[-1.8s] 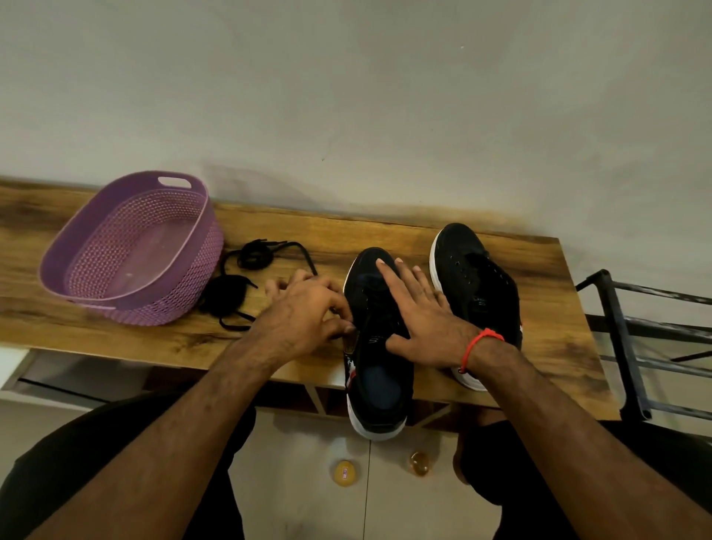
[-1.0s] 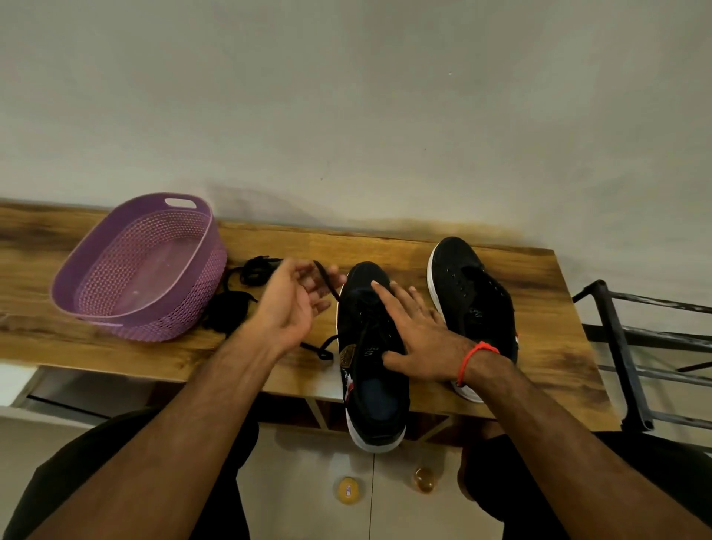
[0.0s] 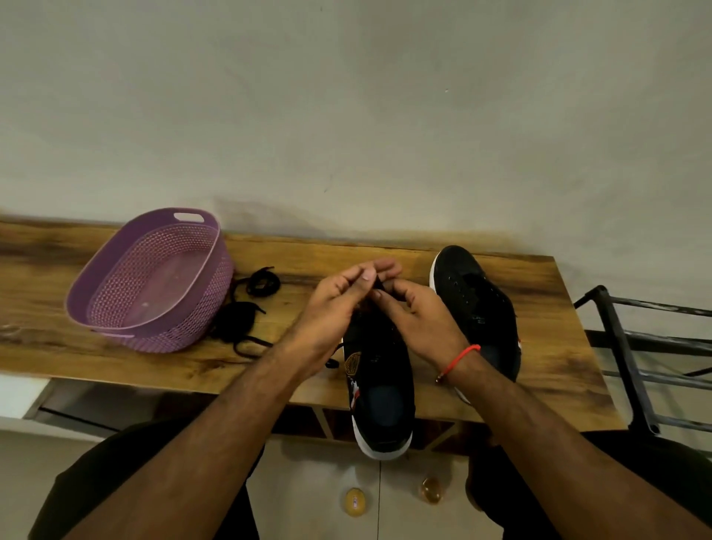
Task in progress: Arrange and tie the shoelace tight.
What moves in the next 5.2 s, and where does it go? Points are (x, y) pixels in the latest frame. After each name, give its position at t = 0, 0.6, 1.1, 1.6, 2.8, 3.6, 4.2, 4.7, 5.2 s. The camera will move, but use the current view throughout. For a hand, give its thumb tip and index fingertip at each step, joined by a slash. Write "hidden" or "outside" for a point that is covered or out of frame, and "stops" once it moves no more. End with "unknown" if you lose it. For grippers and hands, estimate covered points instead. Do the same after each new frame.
black shoelace: (374, 292) (325, 296) (385, 333) (400, 343) (413, 326) (400, 332) (391, 331) (386, 335) (382, 334)
left hand: (370, 271)/(391, 262) (262, 235)/(254, 219) (385, 325)/(387, 319) (390, 340)/(387, 336) (392, 338)/(372, 282) (389, 345)/(367, 284) (386, 347)/(365, 286) (365, 336)/(355, 335) (352, 340)/(349, 339)
right hand: (369, 289)/(363, 294) (361, 321)/(353, 307) (385, 333)/(394, 338) (401, 328)/(401, 341) (481, 261)/(477, 265) (410, 328)/(403, 305) (404, 340)/(402, 321) (410, 336)/(410, 328) (405, 336)/(411, 339)

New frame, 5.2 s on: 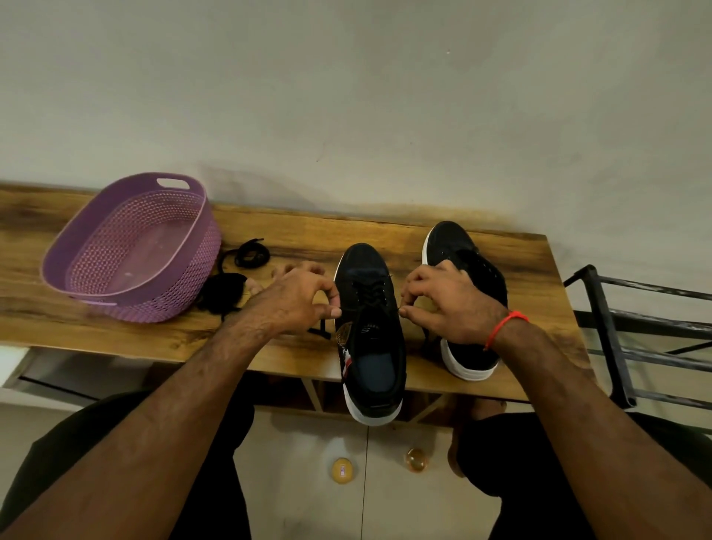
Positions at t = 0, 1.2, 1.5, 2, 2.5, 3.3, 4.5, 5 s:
black shoelace: (373, 306) (421, 189) (426, 175) (449, 125) (451, 78) (437, 65) (367, 289) (362, 278)
left hand: (342, 312)/(339, 310) outside outside outside unknown
right hand: (397, 308)/(402, 311) outside outside outside unknown

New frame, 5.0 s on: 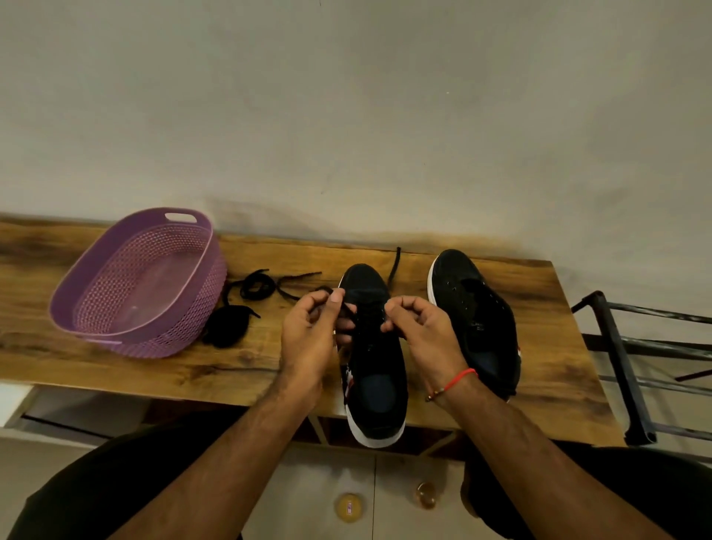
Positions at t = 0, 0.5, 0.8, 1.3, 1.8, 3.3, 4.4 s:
black shoelace: (369, 314) (380, 316) (376, 315) (381, 324) (386, 323) (375, 318) (388, 322)
black sneaker with white sole: (373, 355) (371, 384) (372, 381) (386, 365) stops
left hand: (339, 294)/(346, 295) (382, 313)/(391, 307) (368, 322)/(375, 310) (343, 323)/(353, 327) (376, 334)/(379, 330) (346, 289)/(358, 295) (331, 304)/(303, 309)
right hand: (387, 306)/(382, 308) (363, 330)/(359, 351) (374, 316)/(366, 324) (399, 303)/(388, 311) (393, 309)/(381, 316) (403, 291)/(393, 307) (485, 256)/(514, 252)

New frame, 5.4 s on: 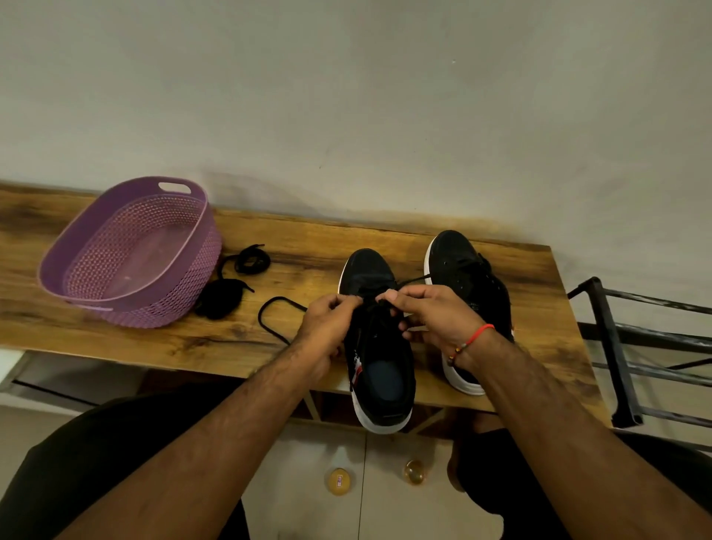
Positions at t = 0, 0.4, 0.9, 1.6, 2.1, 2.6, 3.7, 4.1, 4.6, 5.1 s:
black shoelace: (372, 305) (371, 306) (365, 304) (355, 293) (363, 302) (362, 299) (363, 296) (359, 297) (366, 298) (385, 321)
left hand: (356, 294)/(361, 305) (326, 291)/(325, 290) (332, 283)/(339, 284) (345, 262)/(337, 267) (359, 308)/(359, 302) (374, 311)/(370, 301) (346, 293)/(343, 291) (316, 286)/(320, 283) (315, 302)/(327, 268) (318, 296)/(338, 274)
right hand: (388, 293)/(377, 301) (398, 302)/(387, 309) (400, 276)/(390, 274) (362, 287)/(367, 313) (370, 294)/(363, 292) (365, 301)/(363, 290) (384, 302)/(382, 298) (394, 322)/(391, 318) (437, 244)/(431, 249) (520, 222)/(519, 208)

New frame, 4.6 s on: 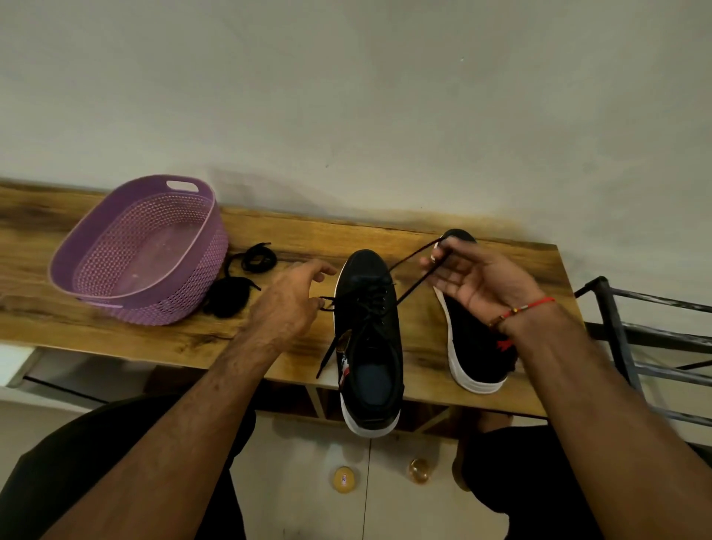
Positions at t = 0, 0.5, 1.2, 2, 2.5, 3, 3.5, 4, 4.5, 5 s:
black shoelace: (373, 296) (392, 319) (388, 331) (374, 314) (372, 315) (373, 315) (375, 313) (374, 314) (373, 315) (365, 309)
left hand: (322, 300)/(334, 266) (325, 294)/(345, 272) (360, 293)/(360, 291) (368, 315)/(361, 310) (367, 311)/(363, 310) (367, 312)/(364, 310) (367, 313)/(363, 310) (367, 312)/(364, 310) (371, 318)/(364, 314) (335, 300)/(328, 298)
right hand: (444, 242)/(438, 248) (527, 221)/(526, 207) (432, 248)/(415, 249) (386, 309)/(381, 309) (382, 313)/(376, 316) (385, 317)/(377, 317) (387, 315)/(380, 316) (385, 314)/(374, 312) (378, 314)/(373, 316) (388, 297)/(381, 304)

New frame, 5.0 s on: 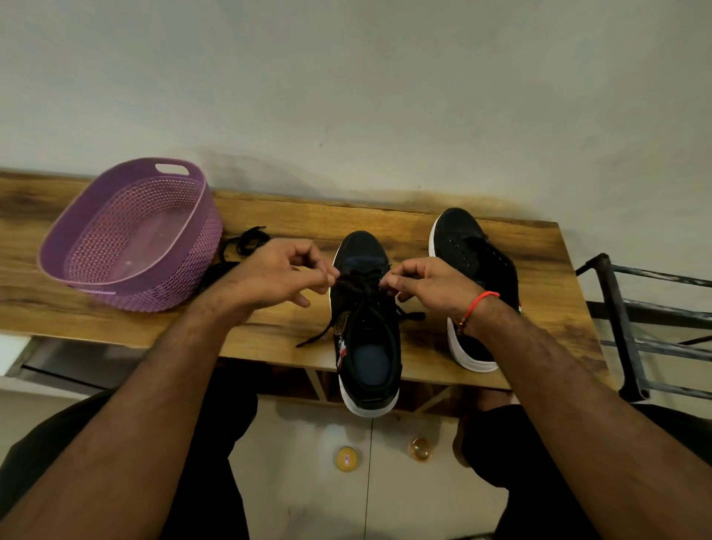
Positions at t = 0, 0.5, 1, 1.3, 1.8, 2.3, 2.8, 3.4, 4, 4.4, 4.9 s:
black shoelace: (363, 289) (347, 293) (353, 293) (352, 301) (363, 294) (364, 297) (366, 296) (368, 294) (365, 293) (364, 293) (356, 295)
left hand: (331, 281)/(325, 279) (285, 273)/(290, 276) (325, 277)/(329, 282) (290, 328)/(293, 336) (360, 288)/(358, 284) (360, 297)/(362, 292) (363, 291)/(363, 288) (362, 296)/(366, 285) (337, 309)/(342, 289) (347, 318)/(347, 306) (328, 324)/(335, 315)
right hand: (386, 277)/(379, 285) (382, 273)/(380, 279) (381, 285)/(372, 283) (377, 291)/(372, 287) (385, 287)/(372, 288) (368, 294)/(369, 292) (373, 288)/(371, 291) (374, 288)/(371, 286) (403, 273)/(406, 282) (427, 252)/(428, 252) (381, 294)/(374, 287)

